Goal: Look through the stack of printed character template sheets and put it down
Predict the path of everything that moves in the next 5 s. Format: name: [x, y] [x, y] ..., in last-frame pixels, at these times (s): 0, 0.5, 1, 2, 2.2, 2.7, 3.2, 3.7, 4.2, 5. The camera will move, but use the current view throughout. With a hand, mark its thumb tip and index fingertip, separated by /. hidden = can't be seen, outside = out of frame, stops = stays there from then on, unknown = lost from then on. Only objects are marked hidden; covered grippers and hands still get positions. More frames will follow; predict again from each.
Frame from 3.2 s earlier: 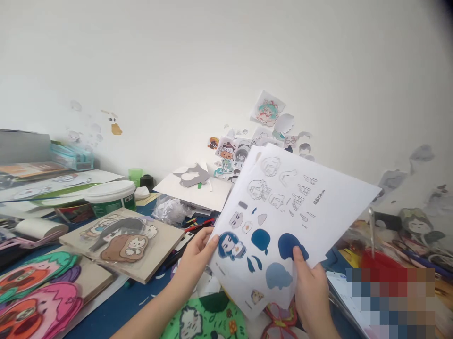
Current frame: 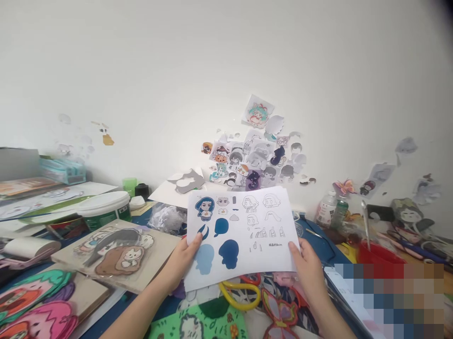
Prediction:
stack of printed template sheets: [241, 234] [234, 234] [250, 233] [238, 233] [237, 232] [235, 230] [256, 226] [250, 229] [224, 225] [222, 220]
small template sheet with star character: hidden [224, 249] [225, 248] [220, 243] [221, 243] [228, 245] [247, 250] [253, 251] [278, 238] [260, 264]
left hand: [204, 233]/[207, 235] [195, 228]/[198, 232] [191, 224]/[196, 225] [196, 227]/[200, 231] [204, 233]/[204, 234] [204, 237]/[200, 234] [230, 264]/[226, 250] [229, 264]/[226, 252] [218, 246]/[217, 243] [210, 242]/[209, 238]
right hand: [289, 241]/[285, 241] [328, 242]/[323, 239] [318, 236]/[314, 232] [281, 244]/[282, 233] [274, 249]/[279, 237] [295, 236]/[296, 233] [288, 240]/[288, 238] [283, 241]/[288, 236] [304, 236]/[302, 235] [295, 237]/[288, 233]

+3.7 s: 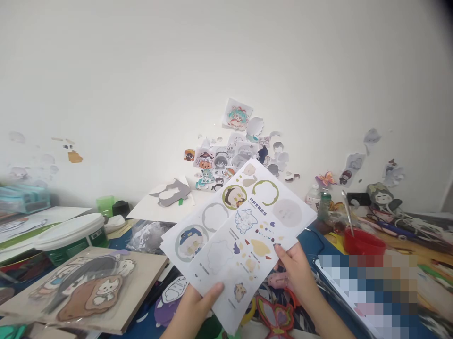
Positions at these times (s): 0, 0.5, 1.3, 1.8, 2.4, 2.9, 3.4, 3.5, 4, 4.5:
stack of printed template sheets: [239, 235] [213, 236] [210, 231] [207, 225] [241, 243] [258, 249] [250, 248] [247, 249] [237, 237] [237, 242]
small template sheet with star character: [244, 259] [268, 241] [252, 272] [274, 265] hidden hidden hidden hidden hidden hidden
left hand: [220, 279]/[218, 264] [206, 260]/[206, 257] [198, 257]/[198, 252] [195, 255]/[196, 249] [211, 264]/[211, 254] [213, 266]/[214, 258] [201, 257]/[202, 251] [199, 253]/[197, 244] [195, 255]/[193, 250] [194, 255]/[199, 256]
right hand: [272, 243]/[277, 236] [292, 235]/[291, 234] [283, 238]/[278, 234] [292, 237]/[291, 240] [279, 243]/[277, 234] unknown

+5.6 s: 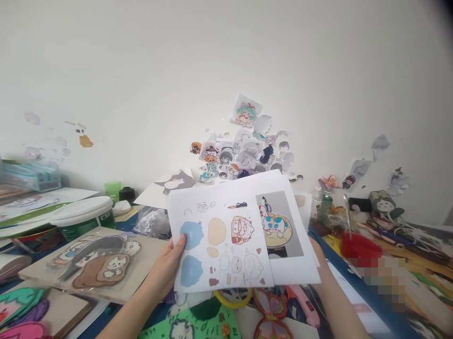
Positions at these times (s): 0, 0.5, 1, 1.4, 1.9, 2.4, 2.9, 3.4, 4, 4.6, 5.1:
stack of printed template sheets: [241, 235] [235, 235] [235, 240] [228, 239] [232, 233] [233, 236] [229, 244] [220, 247] [235, 240] [233, 248] [231, 249]
small template sheet with blue and tan shapes: [219, 245] [215, 242] [213, 244] [205, 238] [215, 239] [214, 243] [223, 255] [258, 232] [334, 220] [311, 215] [252, 249]
left hand: [187, 233]/[192, 230] [183, 231]/[188, 226] [185, 230]/[188, 226] [177, 228]/[178, 230] [185, 231]/[187, 231] [194, 235]/[189, 227] [204, 244]/[202, 249] [200, 241]/[202, 245] [193, 236]/[196, 242] [198, 238]/[200, 244] [199, 240]/[200, 243]
right hand: [288, 237]/[284, 234] [297, 230]/[291, 226] [281, 246]/[276, 239] [292, 234]/[280, 225] [284, 235]/[286, 225] [280, 236]/[286, 225] [259, 248]/[263, 235] [280, 236]/[279, 231] [337, 237]/[348, 233] [314, 229]/[315, 221] [277, 236]/[274, 234]

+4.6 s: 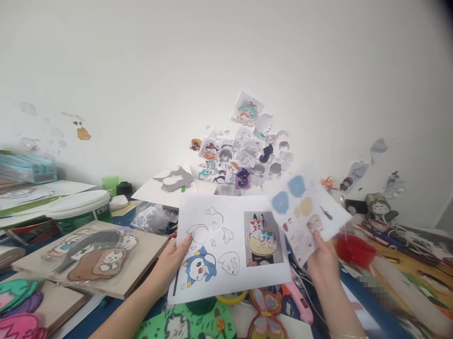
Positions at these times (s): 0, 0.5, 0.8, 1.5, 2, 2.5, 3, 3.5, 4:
stack of printed template sheets: [230, 245] [228, 246] [234, 253] [233, 252] [236, 238] [232, 232] [214, 216] [181, 185] [184, 195]
small template sheet with blue and tan shapes: [308, 215] [249, 247] [241, 259] [232, 262] [229, 248] [221, 236] [202, 219] [173, 184] [178, 194]
left hand: [195, 234]/[197, 240] [196, 237]/[197, 239] [208, 246]/[200, 242] [203, 238]/[198, 237] [203, 241]/[200, 239] [203, 249]/[201, 246] [184, 214]/[181, 215] [163, 172]/[161, 173] [172, 211]/[187, 190]
right hand: [311, 228]/[312, 220] [274, 234]/[271, 232] [271, 239]/[270, 241] [273, 238]/[274, 230] [275, 237]/[278, 227] [265, 244]/[272, 229] [274, 233]/[275, 227] unknown

